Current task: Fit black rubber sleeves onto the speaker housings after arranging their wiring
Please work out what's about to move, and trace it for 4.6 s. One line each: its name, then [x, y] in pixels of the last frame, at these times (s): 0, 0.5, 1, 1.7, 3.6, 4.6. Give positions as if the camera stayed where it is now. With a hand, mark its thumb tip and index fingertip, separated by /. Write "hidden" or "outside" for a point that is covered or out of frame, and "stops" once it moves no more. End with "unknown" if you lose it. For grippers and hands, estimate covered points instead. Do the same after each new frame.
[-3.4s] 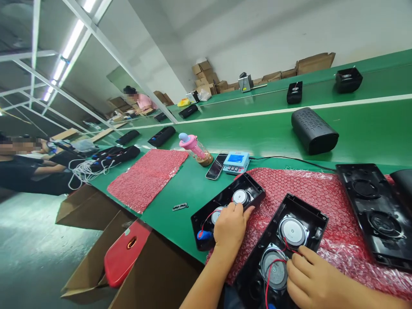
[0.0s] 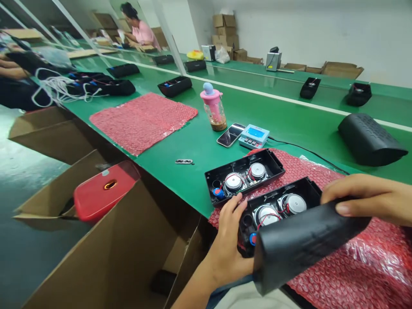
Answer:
open black speaker housing: [245, 177] [245, 177] [245, 177] [245, 177] [242, 175] [241, 187]
black textured speaker sleeve: [310, 242] [280, 217] [276, 216] [277, 212] [283, 214] [283, 214]
black textured speaker sleeve: hidden hidden hidden hidden [407, 177] [240, 160]
left hand: [262, 254]/[248, 205] [263, 273]/[234, 205] [267, 277]/[233, 205] [259, 261]/[235, 203] [228, 196]/[230, 180] [230, 205]/[227, 192]
right hand: [322, 205]/[315, 206] [312, 225]/[278, 188] [310, 218]/[270, 190] [305, 221]/[269, 192] outside/[373, 162] [259, 176]/[229, 146]

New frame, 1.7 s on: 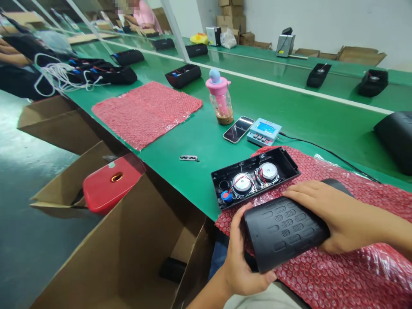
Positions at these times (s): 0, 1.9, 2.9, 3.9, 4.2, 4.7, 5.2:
open black speaker housing: [255, 179] [252, 177] [251, 190] hidden hidden hidden hidden
black textured speaker sleeve: hidden outside [260, 162] [256, 178] [253, 178] [251, 177] [255, 169]
left hand: [276, 283]/[246, 210] [237, 200]/[241, 183] [240, 210]/[237, 196] [231, 209]/[206, 175] [233, 203]/[221, 169] [254, 199]/[244, 172] [252, 190]/[251, 156]
right hand: [326, 235]/[285, 199] outside [274, 180]/[240, 144] [267, 189]/[231, 168] [254, 197]/[232, 165] [255, 155]/[258, 158] [296, 216]/[292, 213]

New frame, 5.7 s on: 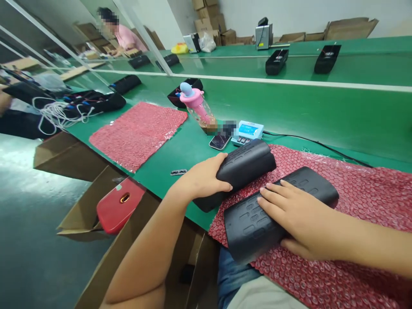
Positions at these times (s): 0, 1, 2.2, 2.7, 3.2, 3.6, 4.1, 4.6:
black textured speaker sleeve: [280, 212] [270, 201] [269, 201] [269, 201] [268, 200] [270, 202] [286, 225] [284, 223]
right hand: [285, 242]/[257, 203] [270, 212]/[256, 197] [270, 211]/[259, 198] [269, 211]/[259, 197] [269, 210]/[259, 197] [271, 217]/[258, 198] [279, 248]/[261, 227] [277, 249]/[262, 228]

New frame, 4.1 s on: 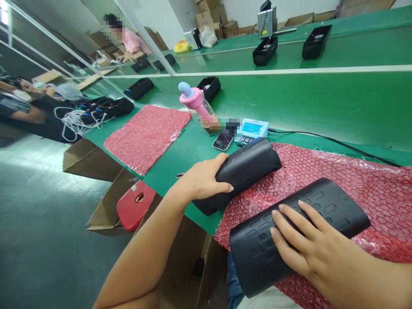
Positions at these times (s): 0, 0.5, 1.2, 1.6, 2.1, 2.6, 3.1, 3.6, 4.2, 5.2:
black textured speaker sleeve: [296, 233] [297, 232] [296, 232] [294, 234] [295, 238] [285, 223] [281, 217] stops
black textured speaker sleeve: [239, 173] [239, 173] [243, 176] [248, 180] [249, 181] [242, 177] stops
left hand: [231, 186]/[230, 161] [230, 185]/[229, 162] [237, 194]/[234, 163] [243, 208]/[235, 172] [256, 198]/[238, 167] [249, 171]/[239, 154] [251, 177]/[240, 150] stops
right hand: [289, 262]/[269, 238] [287, 264]/[269, 240] [282, 258]/[267, 236] [279, 256]/[265, 235] [302, 230]/[288, 216] [311, 226]/[299, 209] [305, 231]/[282, 184] [309, 230]/[286, 192] [307, 228]/[287, 193] [301, 226]/[291, 201]

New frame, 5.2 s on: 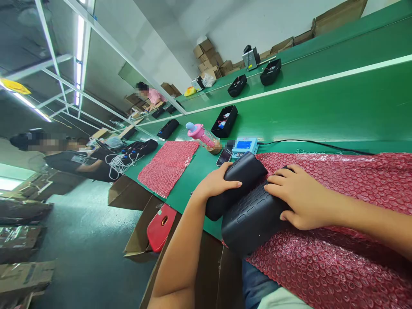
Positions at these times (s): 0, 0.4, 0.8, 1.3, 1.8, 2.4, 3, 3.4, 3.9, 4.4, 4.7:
black textured speaker sleeve: [263, 212] [260, 211] [259, 209] [258, 208] [255, 208] [264, 210] [264, 211] [263, 213] [261, 209] [260, 207] [259, 206]
left hand: [242, 184]/[234, 164] [242, 183]/[234, 164] [242, 183]/[234, 164] [242, 184]/[235, 164] [242, 184]/[234, 164] [241, 184]/[234, 164] [234, 196]/[234, 164] [234, 195]/[234, 164] [230, 200]/[235, 163] stops
right hand: [281, 216]/[271, 197] [270, 222]/[267, 198] [270, 220]/[268, 197] [269, 218]/[265, 196] [268, 220]/[260, 194] [272, 230]/[260, 203] [274, 230]/[258, 204] [272, 232]/[253, 202] [270, 230]/[247, 199] [261, 232]/[239, 198] [258, 233]/[238, 200]

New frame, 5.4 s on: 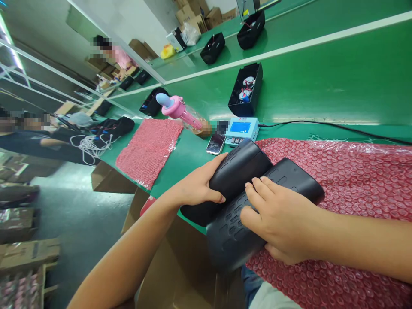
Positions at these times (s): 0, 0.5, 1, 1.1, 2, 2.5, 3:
right hand: [266, 245]/[246, 213] [263, 242]/[248, 215] [263, 242]/[249, 216] [263, 242]/[249, 216] [266, 244]/[248, 215] [265, 244]/[248, 215] [285, 237]/[254, 215]

